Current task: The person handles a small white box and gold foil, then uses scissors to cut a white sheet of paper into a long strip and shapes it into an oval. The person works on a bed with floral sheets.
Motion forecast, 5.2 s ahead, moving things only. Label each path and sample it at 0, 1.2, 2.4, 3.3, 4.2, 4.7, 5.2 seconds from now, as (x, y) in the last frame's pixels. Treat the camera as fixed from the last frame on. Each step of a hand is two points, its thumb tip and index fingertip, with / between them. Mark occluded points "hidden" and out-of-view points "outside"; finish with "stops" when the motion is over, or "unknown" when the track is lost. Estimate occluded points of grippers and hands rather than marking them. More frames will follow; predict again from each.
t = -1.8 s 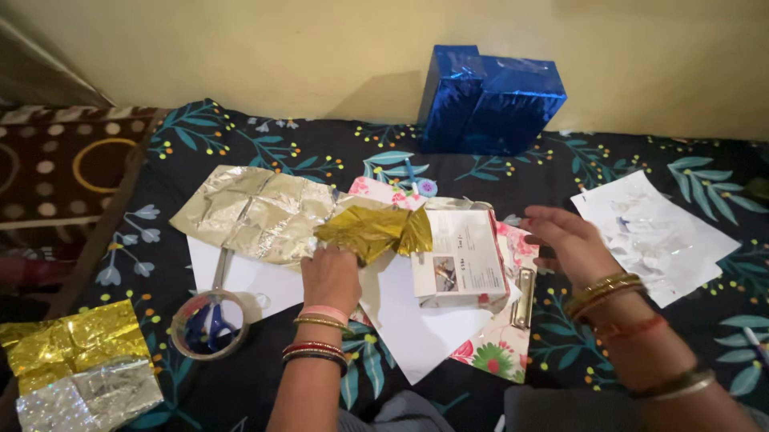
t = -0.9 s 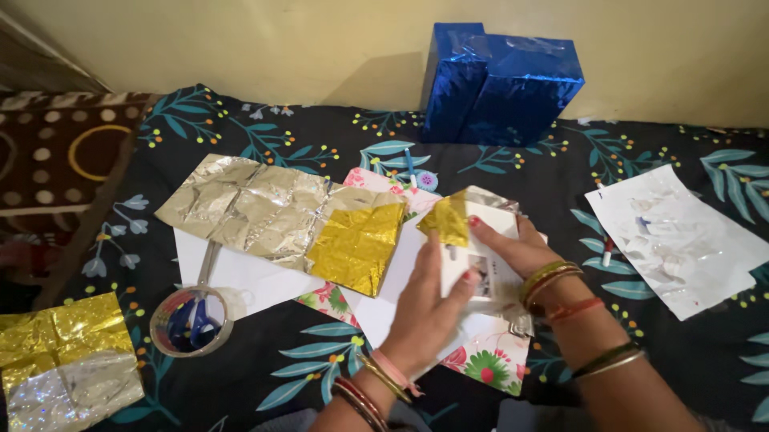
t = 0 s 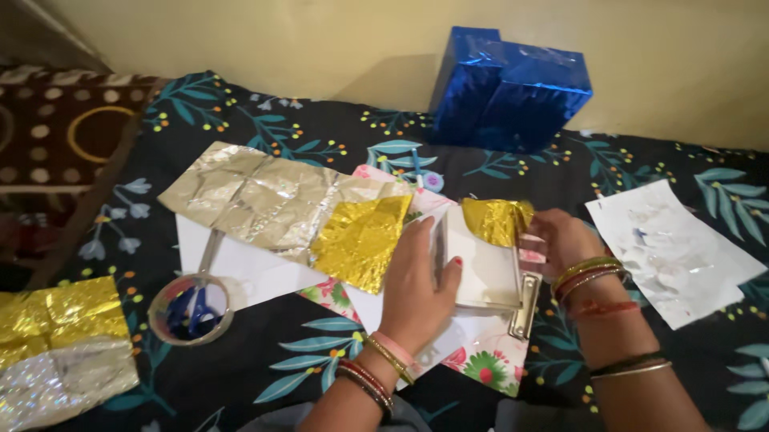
small white cardboard box: (481, 262) (431, 278) (414, 247) (422, 257) stops
narrow gold foil strip: (496, 221) (387, 197) (233, 190) (312, 207) (243, 308) (335, 326) (285, 307)
small piece of clear tape: hidden hidden hidden hidden (413, 241) (411, 235) (495, 179)
left hand: (457, 262)/(432, 216) (320, 214)/(334, 196) (230, 210)/(226, 187) (259, 196)/(229, 168) (409, 252)/(401, 253) (395, 234)/(398, 249) (310, 207)/(316, 215)
right hand: (539, 210)/(527, 219) (451, 223)/(435, 218) (386, 279)/(395, 225) (424, 244)/(418, 236) (426, 246)/(423, 233) (429, 243)/(421, 230) (530, 175)/(522, 166)

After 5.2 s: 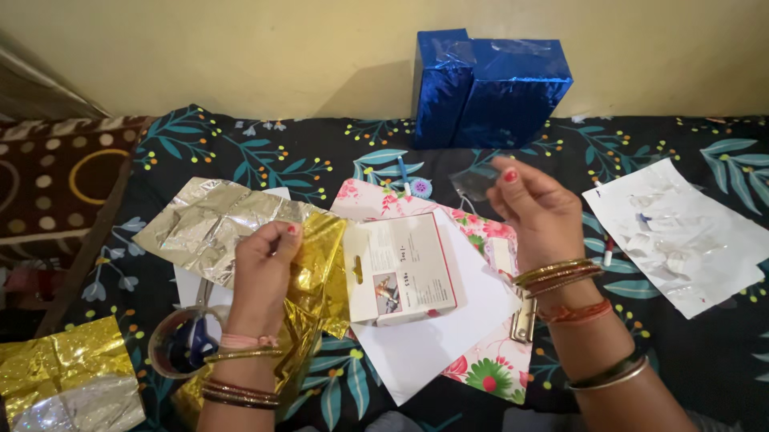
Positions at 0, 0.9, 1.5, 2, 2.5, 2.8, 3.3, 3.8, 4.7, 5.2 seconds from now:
large gold and silver foil sheet: (228, 234) (228, 234) (228, 234) (228, 234) (228, 234) (228, 234) (228, 234) (228, 234) (228, 234) (249, 232)
narrow gold foil strip: (282, 330) (221, 383) (213, 407) (235, 397) (261, 386) (251, 397) (240, 395) (231, 405) (220, 336) (234, 329)
small piece of clear tape: (473, 182) (465, 199) (243, 192) (198, 246) (204, 265) (161, 260) (183, 294) hidden hidden hidden
left hand: (294, 230)/(302, 237) (317, 235)/(317, 242) (315, 246)/(318, 244) (326, 239)/(328, 238) (326, 238)/(329, 234) (326, 238)/(329, 238) (322, 237)/(318, 239) (324, 239)/(316, 240) (172, 273)/(166, 287) (334, 259)/(326, 239)
right hand: (507, 175)/(500, 166) (483, 207)/(482, 182) (232, 193)/(226, 183) (200, 252)/(183, 249) (208, 268)/(190, 268) (179, 259)/(159, 253) (199, 302)/(174, 298) (180, 315)/(109, 275) (441, 253)/(459, 215) (398, 333)/(410, 223)

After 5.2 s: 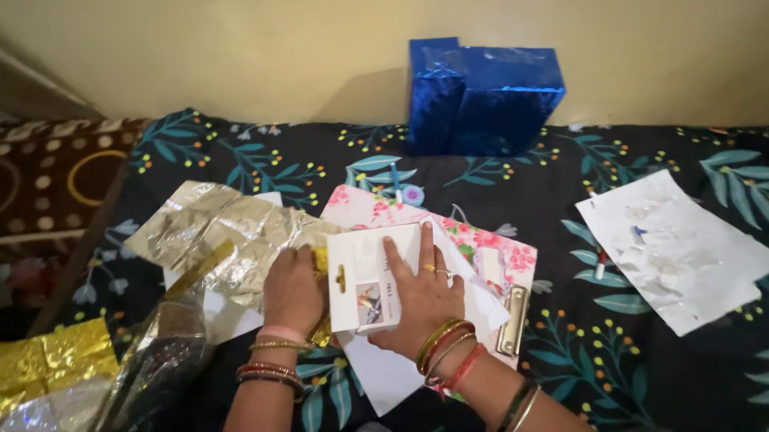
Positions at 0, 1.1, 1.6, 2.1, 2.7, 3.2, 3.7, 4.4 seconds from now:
small white cardboard box: (375, 277) (439, 215) (482, 169) (433, 203) (419, 221) (418, 237) (400, 244) (362, 206)
large gold and silver foil sheet: (234, 240) (267, 241) (285, 248) (298, 259) (293, 268) (285, 263) (284, 268) (233, 236)
left hand: (318, 268)/(311, 248) (339, 282)/(301, 267) (406, 286)/(404, 262) (394, 287)/(395, 276) (408, 283)/(391, 246) (349, 240)/(364, 238) (364, 244)/(375, 253) (361, 235)/(356, 194)
right hand: (374, 346)/(389, 235) (447, 223)/(466, 202) (531, 165)/(471, 168) (470, 201)/(439, 193) (449, 218)/(425, 215) (447, 237)/(429, 234) (420, 266)/(413, 247) (446, 257)/(455, 213)

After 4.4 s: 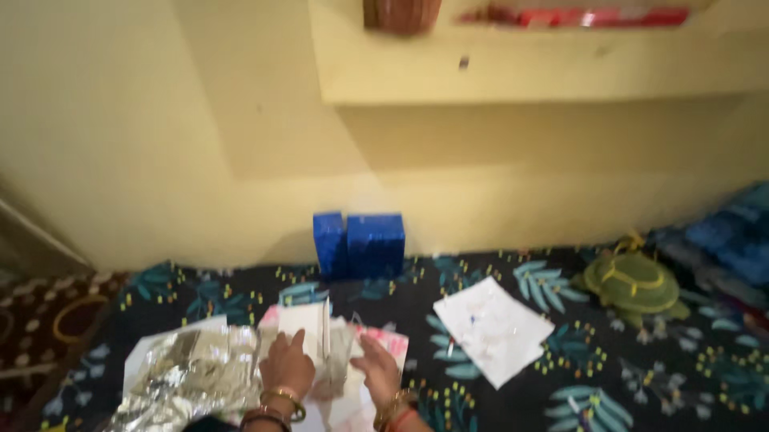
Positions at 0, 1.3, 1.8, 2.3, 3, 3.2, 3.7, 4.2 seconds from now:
small white cardboard box: (303, 332) hidden (345, 342) (345, 342) (303, 318) (269, 327) (263, 298) (250, 296)
large gold and silver foil sheet: (216, 360) (216, 360) (216, 360) (216, 360) (248, 320) (243, 359) (255, 368) (247, 354)
left hand: (302, 356)/(300, 329) (299, 204)/(311, 206) (277, 256)/(289, 259) (298, 305)/(289, 296) (317, 344)/(282, 319) (269, 333)/(248, 331) (274, 289)/(243, 290) (276, 378)/(265, 352)
right hand: (355, 360)/(362, 335) (373, 263)/(360, 251) (356, 284)/(348, 276) (376, 267)/(373, 265) (331, 317)/(329, 318) (310, 367)/(334, 358) (305, 408)/(306, 378) (311, 407)/(310, 376)

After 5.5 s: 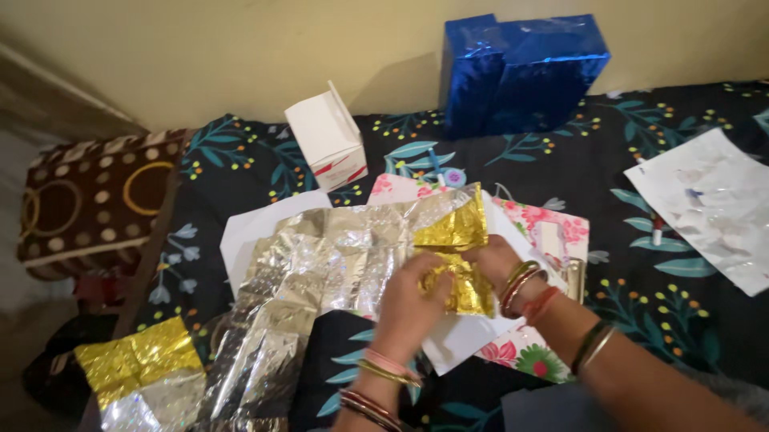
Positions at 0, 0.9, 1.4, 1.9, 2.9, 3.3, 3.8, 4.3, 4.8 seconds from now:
large gold and silver foil sheet: (373, 250) (384, 256) (382, 229) (398, 225) (404, 256) (430, 226) (427, 216) (428, 254) (430, 261)
narrow gold foil strip: (262, 354) (333, 196) (371, 281) (399, 232) (417, 237) (439, 225) (438, 216) (431, 251) (434, 264)
left hand: (447, 274)/(437, 257) (412, 268)/(413, 248) (450, 290)/(448, 276) (470, 305)/(446, 240) (428, 261)/(446, 249) (433, 258)/(434, 253) (403, 245)/(407, 228) (401, 258)/(400, 245) (391, 261)/(399, 256)
right hand: (458, 250)/(455, 250) (464, 250)/(450, 249) (469, 213)/(446, 226) (479, 229)/(470, 232) (454, 230)/(436, 238) (472, 221)/(471, 204) (470, 222)/(466, 202) (460, 240)/(444, 238) (462, 240)/(447, 236)

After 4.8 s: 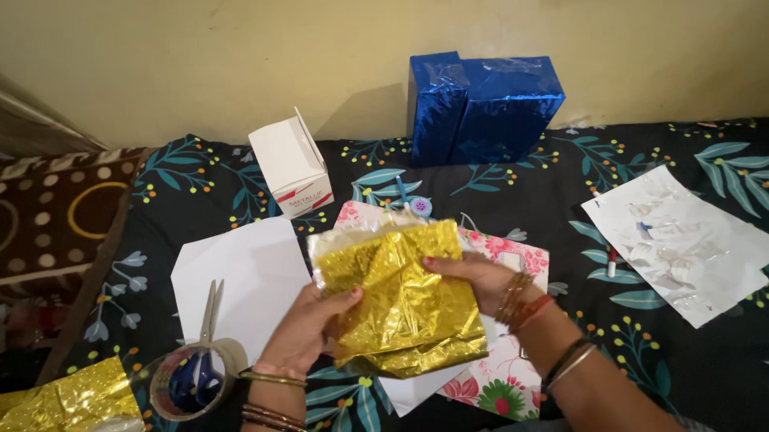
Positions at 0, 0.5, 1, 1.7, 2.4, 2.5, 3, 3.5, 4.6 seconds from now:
large gold and silver foil sheet: (394, 292) (393, 289) (399, 301) (389, 273) (380, 296) (378, 293) (359, 290) (210, 314) outside
narrow gold foil strip: (399, 295) (398, 300) (399, 301) (389, 276) (380, 296) (378, 293) (359, 290) (210, 314) outside
roll of clear tape: (192, 380) (192, 380) (192, 380) (192, 380) (192, 380) (192, 380) (192, 380) outside (86, 412)
left hand: (356, 291)/(365, 285) (349, 286)/(359, 280) (337, 310)/(366, 303) (362, 286)/(367, 272) (334, 298)/(360, 293) (329, 297)/(352, 283) (228, 381)/(161, 328) (60, 377)/outside (161, 332)/(91, 296)
right hand: (428, 269)/(413, 263) (436, 275)/(424, 268) (430, 252)/(420, 256) (427, 269)/(421, 269) (427, 268)/(420, 266) (420, 275)/(417, 263) (410, 279)/(406, 265) (292, 291)/(291, 274) (312, 281)/(299, 269)

